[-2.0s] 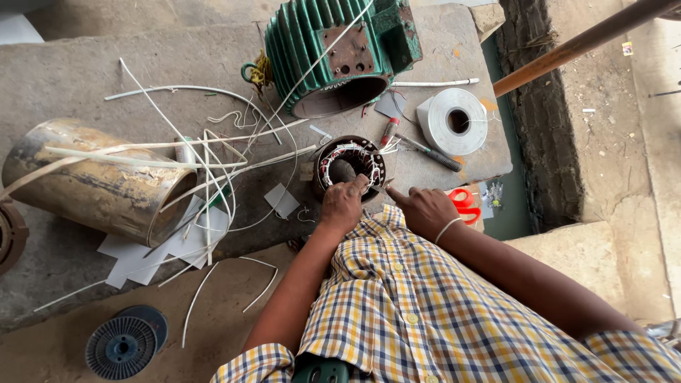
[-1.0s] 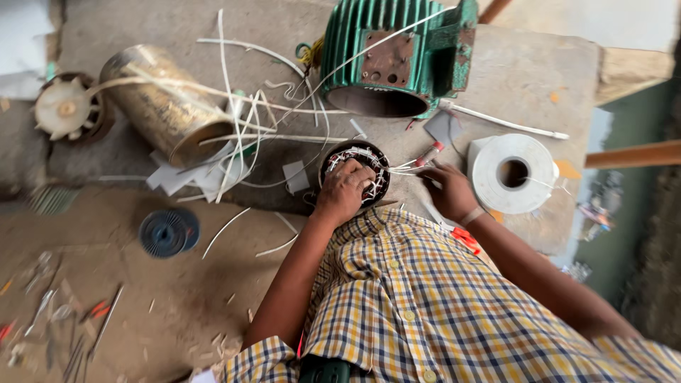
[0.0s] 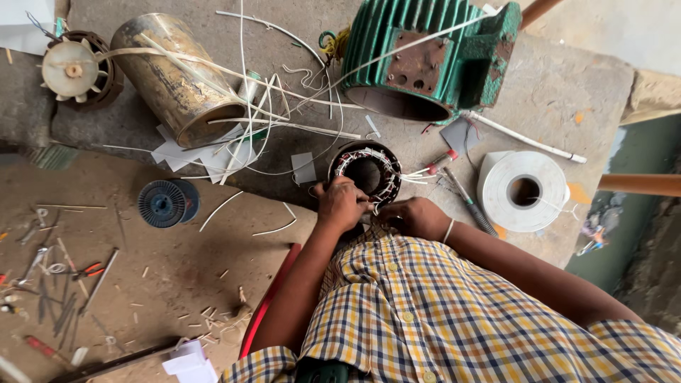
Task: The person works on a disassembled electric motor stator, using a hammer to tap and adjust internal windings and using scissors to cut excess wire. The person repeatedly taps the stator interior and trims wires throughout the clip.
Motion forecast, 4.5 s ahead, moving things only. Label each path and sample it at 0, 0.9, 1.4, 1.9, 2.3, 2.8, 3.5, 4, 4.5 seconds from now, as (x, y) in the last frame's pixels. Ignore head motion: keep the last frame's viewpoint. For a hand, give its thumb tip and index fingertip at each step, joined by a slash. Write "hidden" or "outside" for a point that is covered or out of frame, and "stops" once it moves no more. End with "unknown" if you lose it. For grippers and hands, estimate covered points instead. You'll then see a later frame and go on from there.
left hand: (373, 206)/(364, 201) (373, 199)/(363, 190) (372, 200)/(360, 198) (372, 201)/(359, 194) (371, 201)/(359, 184) (372, 202)/(358, 201) stops
right hand: (387, 224)/(380, 217) (362, 177)/(361, 175) (435, 182)/(428, 187) (378, 155)/(379, 154) (373, 183)/(370, 182) (376, 196)/(382, 188) (372, 202)/(376, 190) (376, 200)/(383, 196) (363, 168)/(364, 158)

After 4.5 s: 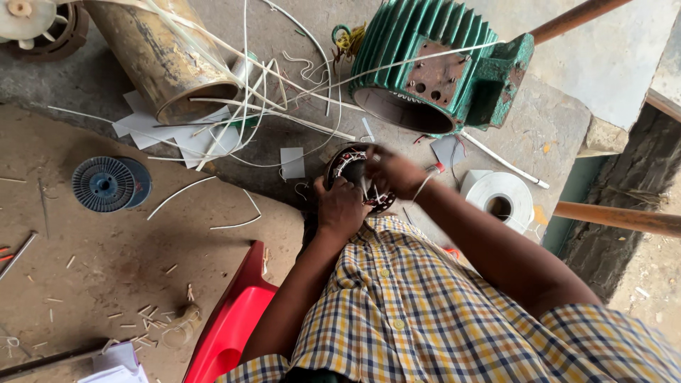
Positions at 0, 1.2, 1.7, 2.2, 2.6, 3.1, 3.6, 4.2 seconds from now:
left hand: (369, 207)/(355, 199) (366, 208)/(353, 205) (350, 208)/(351, 207) (365, 205)/(364, 205) (372, 204)/(361, 205) (373, 205)/(361, 205) (377, 200)/(361, 204) (384, 187)/(374, 169)
right hand: (365, 169)/(367, 159) (357, 192)/(363, 184) (361, 187)/(364, 184) (386, 225)/(385, 220) (393, 239)/(394, 234) (409, 217)/(404, 208) (376, 193)/(382, 188) (373, 168)/(373, 158)

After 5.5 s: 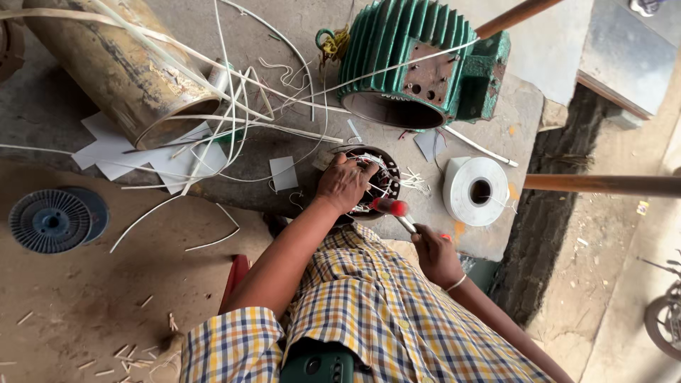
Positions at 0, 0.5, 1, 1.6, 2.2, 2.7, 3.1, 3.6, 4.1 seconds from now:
round motor stator with laced windings: (365, 182) (364, 182) (372, 187) stops
small red-tipped hammer: (408, 224) (443, 186) (406, 173) (414, 197) (406, 203) (402, 204) (399, 205) (417, 194) (408, 189)
left hand: (363, 180)/(375, 163) (416, 241)/(418, 221) (404, 240)/(410, 235) (402, 243)/(406, 240) (403, 241)/(406, 237) (400, 243)/(403, 240) (402, 244)/(402, 237) (408, 244)/(410, 227) (410, 239)/(408, 214)
right hand: (413, 234)/(413, 227) (449, 204)/(447, 186) (416, 192)/(394, 173) (422, 217)/(415, 195) (412, 217)/(405, 196) (408, 223)/(403, 201) (403, 222)/(398, 199) (421, 214)/(411, 190) (424, 207)/(402, 187)

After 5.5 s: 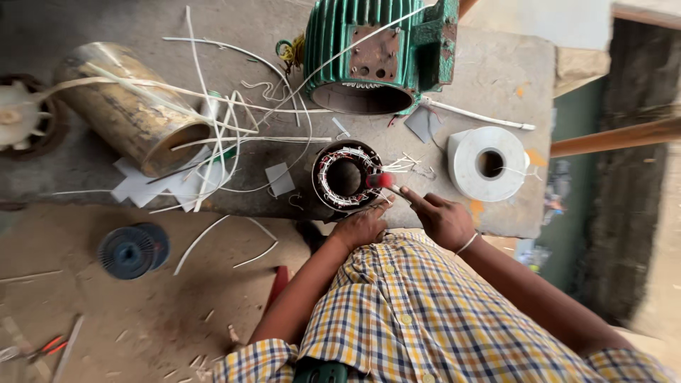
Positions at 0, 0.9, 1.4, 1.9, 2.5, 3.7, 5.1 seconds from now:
round motor stator with laced windings: (347, 176) (342, 183) (330, 179) (328, 172) (327, 170) stops
small red-tipped hammer: (402, 194) (419, 172) stops
left hand: (382, 228)/(376, 227) (355, 187)/(348, 186) (350, 188)/(344, 182) (342, 190)/(350, 181) (327, 199)/(323, 198) (329, 202)/(319, 200) (322, 186)/(321, 196)
right hand: (414, 210)/(402, 187) (372, 170)/(371, 142) (354, 180)/(362, 176) (341, 206)/(335, 196) (345, 214)/(337, 210) (337, 192)/(346, 188) (334, 212)/(324, 201)

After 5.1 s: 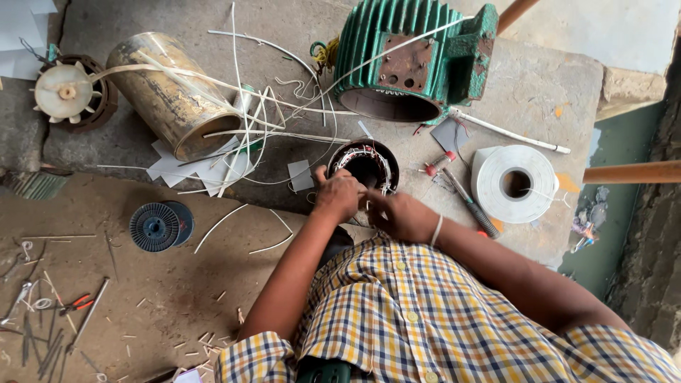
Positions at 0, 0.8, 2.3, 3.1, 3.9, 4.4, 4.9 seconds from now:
round motor stator with laced windings: (363, 172) (365, 172) (364, 174) (366, 174) (378, 167) stops
small red-tipped hammer: (459, 191) (459, 191) (459, 191) (454, 178) (391, 203) (389, 212) (402, 216)
left hand: (360, 191)/(358, 200) (371, 203)/(367, 198) (373, 204)/(364, 196) (371, 189)/(367, 184) (374, 166)/(370, 172) stops
right hand: (373, 218)/(365, 205) (393, 221)/(387, 217) (374, 162)/(373, 177) (462, 191)/(466, 189) (396, 221)/(398, 196) (391, 226)/(390, 202) (400, 228)/(398, 205)

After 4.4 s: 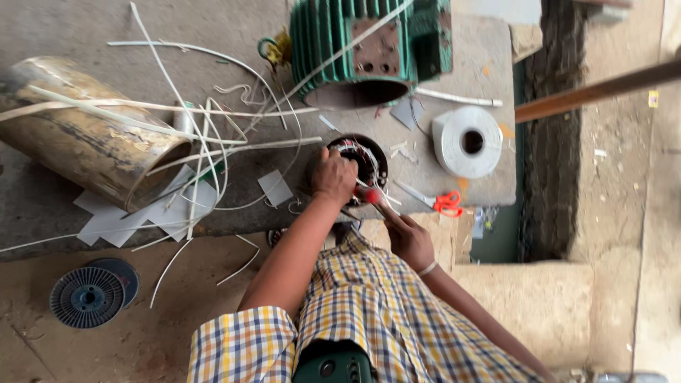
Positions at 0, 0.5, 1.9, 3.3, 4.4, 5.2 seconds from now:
round motor stator with laced windings: (354, 168) (357, 168) (364, 178) (344, 183) (336, 189) (332, 190)
small red-tipped hammer: (387, 215) (406, 218) (382, 170) (431, 175) (459, 212) (459, 212)
left hand: (350, 167)/(348, 170) (351, 166)/(348, 170) (388, 233)/(395, 208) (359, 210)/(356, 206) (357, 210)/(351, 210) (353, 207)/(341, 213)
right hand: (388, 226)/(384, 205) (397, 226)/(391, 205) (403, 191)/(386, 178) (426, 180)/(418, 160) (391, 232)/(385, 228) (352, 208)/(350, 196)

